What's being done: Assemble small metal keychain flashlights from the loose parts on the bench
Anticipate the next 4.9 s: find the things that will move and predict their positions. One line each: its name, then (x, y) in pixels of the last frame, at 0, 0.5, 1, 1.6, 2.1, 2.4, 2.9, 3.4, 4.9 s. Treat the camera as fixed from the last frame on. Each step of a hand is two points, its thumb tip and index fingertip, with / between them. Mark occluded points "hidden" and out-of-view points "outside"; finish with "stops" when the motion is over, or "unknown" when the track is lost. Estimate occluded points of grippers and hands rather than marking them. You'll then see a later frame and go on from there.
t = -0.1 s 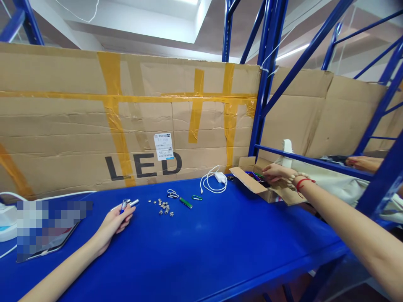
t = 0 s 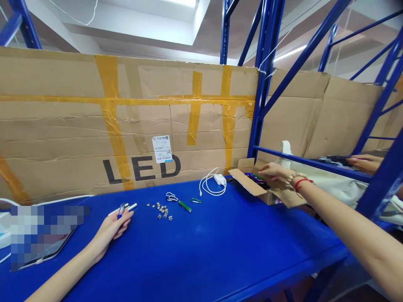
blue flashlight body: (121, 212) (125, 213) (124, 213) (125, 211) (126, 213) (126, 213) (132, 224) (134, 229) (139, 233)
blue carabiner clip: hidden hidden (255, 169) (259, 175) (245, 163) (200, 179) (149, 222) (148, 239) (158, 242)
left hand: (138, 210)/(126, 219) (142, 211)/(128, 218) (142, 210)/(129, 217) (143, 208)/(129, 216) (141, 208)/(129, 217) (141, 209)/(130, 218) (146, 218)/(141, 228) (149, 226)/(140, 233) (153, 231)/(141, 241)
right hand: (258, 172)/(257, 173) (246, 181)/(244, 181) (252, 171)/(251, 172) (257, 174)/(258, 175) (245, 163)/(247, 164) (198, 184)/(199, 179) (148, 227)/(152, 228) (146, 237)/(149, 230) (152, 247)/(157, 249)

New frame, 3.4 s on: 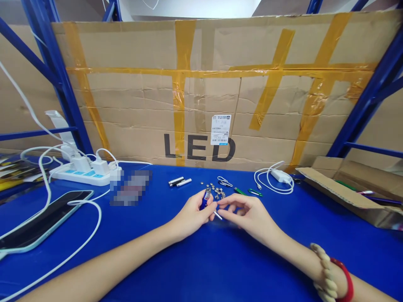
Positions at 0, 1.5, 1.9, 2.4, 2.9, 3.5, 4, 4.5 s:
blue flashlight body: (205, 200) (211, 206) (212, 207) (220, 205) (221, 207) (214, 199) (208, 196) (209, 204)
blue carabiner clip: (219, 214) (226, 221) (229, 215) (228, 195) (226, 198) (222, 204) (225, 208) (223, 204)
left hand: (223, 202)/(209, 205) (226, 208)/(213, 214) (227, 207)/(214, 214) (228, 206)/(223, 221) (227, 208)/(223, 221) (220, 197)/(215, 210) (221, 193)/(217, 198) (229, 203)/(222, 203)
right hand: (218, 211)/(217, 206) (222, 223)/(224, 228) (223, 216)/(226, 227) (231, 200)/(223, 202) (230, 202)/(219, 201) (226, 209)/(216, 211) (229, 202)/(222, 205) (232, 197)/(223, 193)

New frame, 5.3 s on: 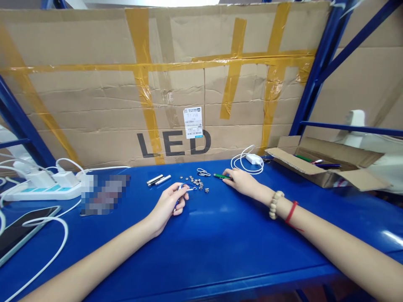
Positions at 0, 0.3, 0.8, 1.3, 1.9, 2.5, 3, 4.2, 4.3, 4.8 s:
blue flashlight body: (178, 199) (177, 201) (175, 199) (176, 198) (175, 205) (176, 200) (176, 197) (185, 199) (185, 199) (186, 195)
green flashlight body: (221, 177) (219, 178) (244, 169) (308, 158) hidden hidden hidden hidden hidden hidden
left hand: (191, 186)/(188, 191) (189, 186)/(188, 190) (186, 186)/(187, 188) (187, 186)/(186, 187) (191, 191)/(188, 193) (193, 183)/(188, 196) (189, 188)/(183, 203) (197, 196)/(196, 203) (197, 195)/(195, 206) (198, 192)/(190, 203)
right hand: (224, 180)/(224, 176) (223, 183)/(223, 177) (246, 171)/(250, 175) (287, 140)/(287, 136) (190, 197)/(183, 187) (196, 192)/(190, 192) (195, 196)/(186, 189) (198, 192)/(192, 191) (198, 192)/(191, 189) (197, 192)/(192, 187)

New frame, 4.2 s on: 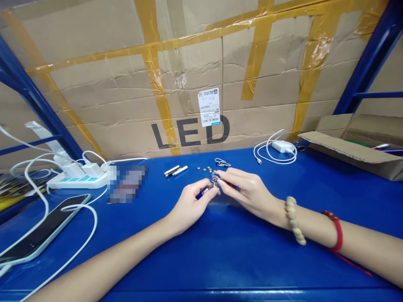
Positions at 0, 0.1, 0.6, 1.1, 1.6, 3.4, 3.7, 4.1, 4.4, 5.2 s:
blue flashlight body: (205, 191) (206, 191) (206, 187) (205, 186) (204, 185) (195, 184) (197, 186) (197, 186) (199, 188) (209, 197)
blue carabiner clip: (216, 179) (216, 179) (214, 178) (212, 177) (212, 177) (234, 181) stops
left hand: (220, 188)/(218, 196) (219, 187)/(217, 199) (220, 184)/(211, 196) (221, 184)/(220, 190) (220, 184)/(221, 186) (210, 179)/(209, 184) (210, 180)/(210, 185) (210, 181)/(211, 185) (212, 183)/(215, 186) (219, 196)/(222, 204)

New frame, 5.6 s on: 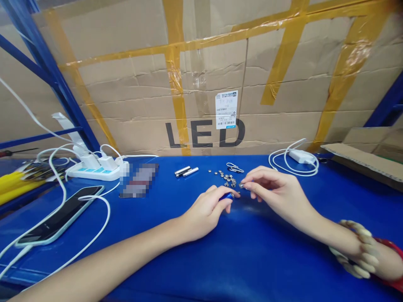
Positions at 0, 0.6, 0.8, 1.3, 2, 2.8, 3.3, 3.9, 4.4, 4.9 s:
blue flashlight body: (225, 196) (231, 197) (233, 204) (234, 210) (232, 204) (226, 199) (228, 197) (228, 205) stops
silver flashlight end cap: (242, 185) (239, 197) (241, 204) (241, 210) (241, 203) (234, 197) (235, 196) (238, 206) (237, 202) (238, 203)
left hand: (229, 197)/(240, 198) (232, 199)/(237, 208) (234, 205)/(241, 210) (236, 212)/(246, 216) (235, 206)/(246, 204) (233, 200)/(239, 197) (231, 198)/(237, 204) (231, 208)/(236, 210) (232, 204)/(231, 206) (234, 207)/(239, 202)
right hand: (244, 182)/(243, 184) (239, 197)/(242, 198) (239, 205)/(243, 205) (238, 212)/(247, 224) (236, 204)/(242, 221) (235, 198)/(240, 198) (244, 195)/(237, 195) (246, 203)/(245, 208) (239, 202)/(248, 211) (235, 206)/(245, 212)

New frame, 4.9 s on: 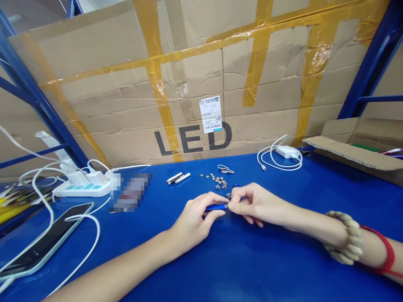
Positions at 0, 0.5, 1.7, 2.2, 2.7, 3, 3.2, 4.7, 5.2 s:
blue flashlight body: (216, 207) (222, 215) (215, 205) (217, 201) (212, 204) (212, 202) (214, 200) (216, 209) (217, 209)
silver flashlight end cap: (227, 206) (232, 215) (223, 200) (224, 200) (222, 197) (224, 196) (223, 197) (226, 206) (227, 208)
left hand: (224, 210)/(228, 204) (227, 217)/(239, 209) (223, 205)/(232, 200) (223, 206)/(231, 201) (222, 202)/(228, 198) (222, 200)/(229, 200) (222, 200)/(229, 206) (224, 211)/(223, 212) (223, 209)/(225, 209)
right hand: (223, 209)/(234, 214) (227, 218)/(238, 219) (222, 197)/(229, 215) (223, 197)/(228, 215) (222, 195)/(225, 195) (231, 196)/(225, 191) (232, 199)/(225, 196) (226, 206)/(229, 209) (225, 209)/(229, 208)

